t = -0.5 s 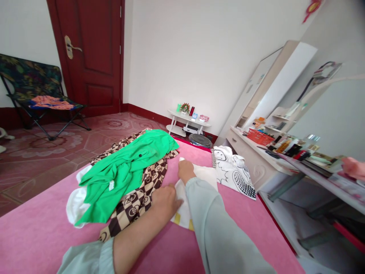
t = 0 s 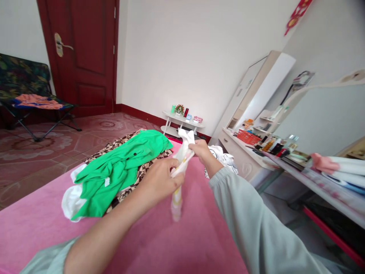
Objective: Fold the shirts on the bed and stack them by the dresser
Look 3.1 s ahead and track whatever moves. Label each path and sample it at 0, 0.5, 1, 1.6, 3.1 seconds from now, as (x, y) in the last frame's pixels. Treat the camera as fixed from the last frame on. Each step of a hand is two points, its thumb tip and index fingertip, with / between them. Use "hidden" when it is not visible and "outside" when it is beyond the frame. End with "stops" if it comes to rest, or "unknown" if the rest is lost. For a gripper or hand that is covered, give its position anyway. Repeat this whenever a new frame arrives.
white shirt with yellow and pink lettering: (181, 164) (189, 196) (192, 197) (193, 197) (229, 161)
left hand: (180, 176)/(178, 181) (208, 252)/(206, 244) (171, 188)/(167, 181) (171, 193)/(166, 190) (181, 190)/(185, 189)
right hand: (189, 149)/(187, 148) (218, 187)/(219, 181) (211, 193)/(210, 192) (205, 200)/(206, 188) (230, 158)/(227, 154)

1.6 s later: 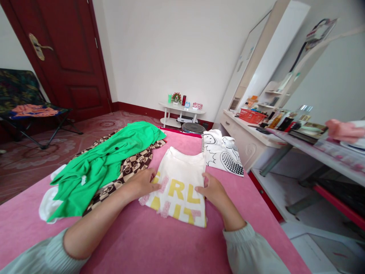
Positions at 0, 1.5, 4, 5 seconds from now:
white shirt with yellow and pink lettering: (180, 186) (225, 143) (218, 153) (222, 155)
left hand: (159, 184)/(154, 181) (170, 180)/(175, 178) (170, 182)/(175, 182) (167, 186)/(170, 175)
right hand: (198, 188)/(200, 175) (227, 140)/(224, 136) (208, 142)/(211, 135) (178, 179)/(180, 170)

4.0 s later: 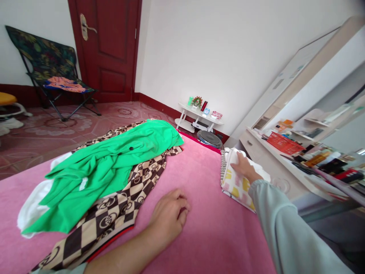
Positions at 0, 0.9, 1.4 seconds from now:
white shirt with yellow and pink lettering: (242, 181) (253, 189) (253, 189)
green shirt: (106, 166) (106, 166) (119, 161)
left hand: (183, 211)/(191, 213) (180, 216)/(186, 200) (115, 156)/(118, 142)
right hand: (232, 163)/(236, 155) (193, 206)/(195, 192) (199, 206)/(195, 200)

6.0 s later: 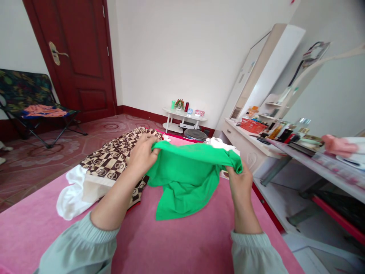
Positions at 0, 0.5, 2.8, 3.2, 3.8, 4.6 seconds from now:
green shirt: (188, 174) (179, 203) (173, 222) (179, 209) (181, 191) (184, 190)
left hand: (159, 149)/(161, 144) (153, 166)/(162, 159) (128, 210)/(137, 208) (181, 187)/(182, 179) (182, 174)/(178, 165) (181, 175)/(180, 166)
right hand: (225, 162)/(228, 156) (241, 182)/(236, 167) unknown

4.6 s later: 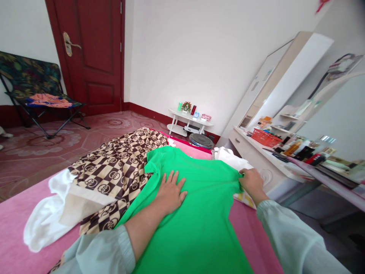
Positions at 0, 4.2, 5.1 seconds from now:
green shirt: (188, 209) (185, 262) (195, 206)
left hand: (187, 192)/(185, 179) outside/(150, 269) (194, 192)/(191, 179)
right hand: (242, 176)/(240, 172) outside (245, 177)/(244, 175)

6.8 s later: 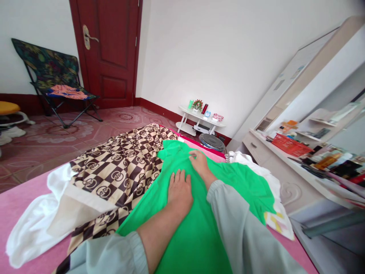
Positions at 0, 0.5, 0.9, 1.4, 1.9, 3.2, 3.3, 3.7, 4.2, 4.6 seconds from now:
green shirt: (197, 209) (196, 211) (195, 212) (195, 212) (195, 212) (189, 225) (189, 226) (197, 241) (196, 262) (191, 259)

